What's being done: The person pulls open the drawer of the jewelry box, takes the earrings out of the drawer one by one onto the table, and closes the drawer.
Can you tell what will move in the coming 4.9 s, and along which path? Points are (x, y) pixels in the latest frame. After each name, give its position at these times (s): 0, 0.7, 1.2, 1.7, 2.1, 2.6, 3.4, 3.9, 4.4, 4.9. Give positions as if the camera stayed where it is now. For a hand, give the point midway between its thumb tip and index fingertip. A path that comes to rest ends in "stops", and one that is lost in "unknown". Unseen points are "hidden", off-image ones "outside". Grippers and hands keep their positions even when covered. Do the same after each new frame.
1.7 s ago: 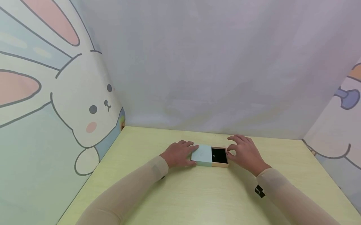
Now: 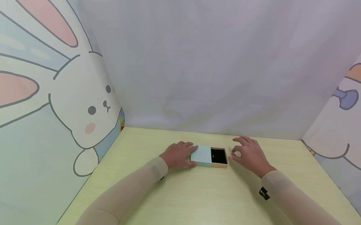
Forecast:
right hand: (235, 156) (236, 158) (237, 159) (238, 162) (241, 163) (241, 164) (241, 164) (241, 164) stops

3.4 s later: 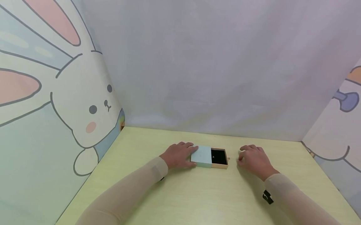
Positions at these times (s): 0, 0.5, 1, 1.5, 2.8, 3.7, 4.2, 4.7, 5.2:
right hand: (242, 165) (242, 165) (243, 164) (242, 162) (239, 159) (235, 158) (233, 156) (230, 156) (229, 155)

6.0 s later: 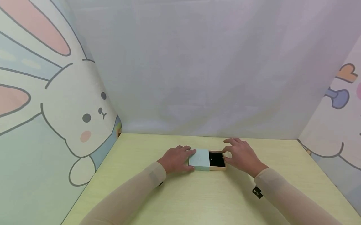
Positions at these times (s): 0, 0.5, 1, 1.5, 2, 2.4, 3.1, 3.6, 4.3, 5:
right hand: (225, 158) (223, 159) (222, 160) (221, 161) (219, 162) (218, 161) (215, 162) stops

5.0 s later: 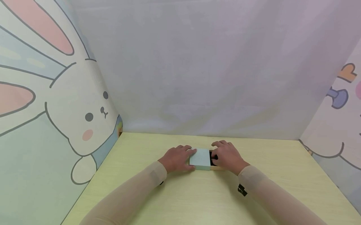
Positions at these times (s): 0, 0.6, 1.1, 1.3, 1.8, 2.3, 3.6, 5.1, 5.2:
tiny stud earring: (212, 157) (212, 157) (214, 157) (215, 156) (216, 155) (219, 155) (227, 154) (231, 156) (232, 156)
right hand: (214, 161) (215, 160) (217, 159) (218, 159) (219, 158) (222, 158) (230, 157) (235, 159) (235, 159)

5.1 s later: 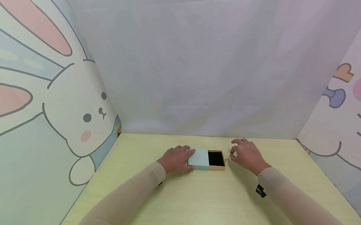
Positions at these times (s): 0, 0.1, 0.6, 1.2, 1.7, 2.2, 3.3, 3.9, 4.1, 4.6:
tiny stud earring: (230, 156) (231, 156) (232, 157) (236, 159) stops
right hand: (233, 159) (234, 159) (236, 160) (240, 161) (242, 161) (246, 163) stops

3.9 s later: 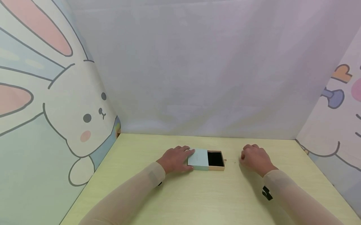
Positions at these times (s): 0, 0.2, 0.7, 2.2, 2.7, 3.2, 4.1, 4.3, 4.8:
right hand: (246, 163) (246, 163) (246, 163) (229, 163) stops

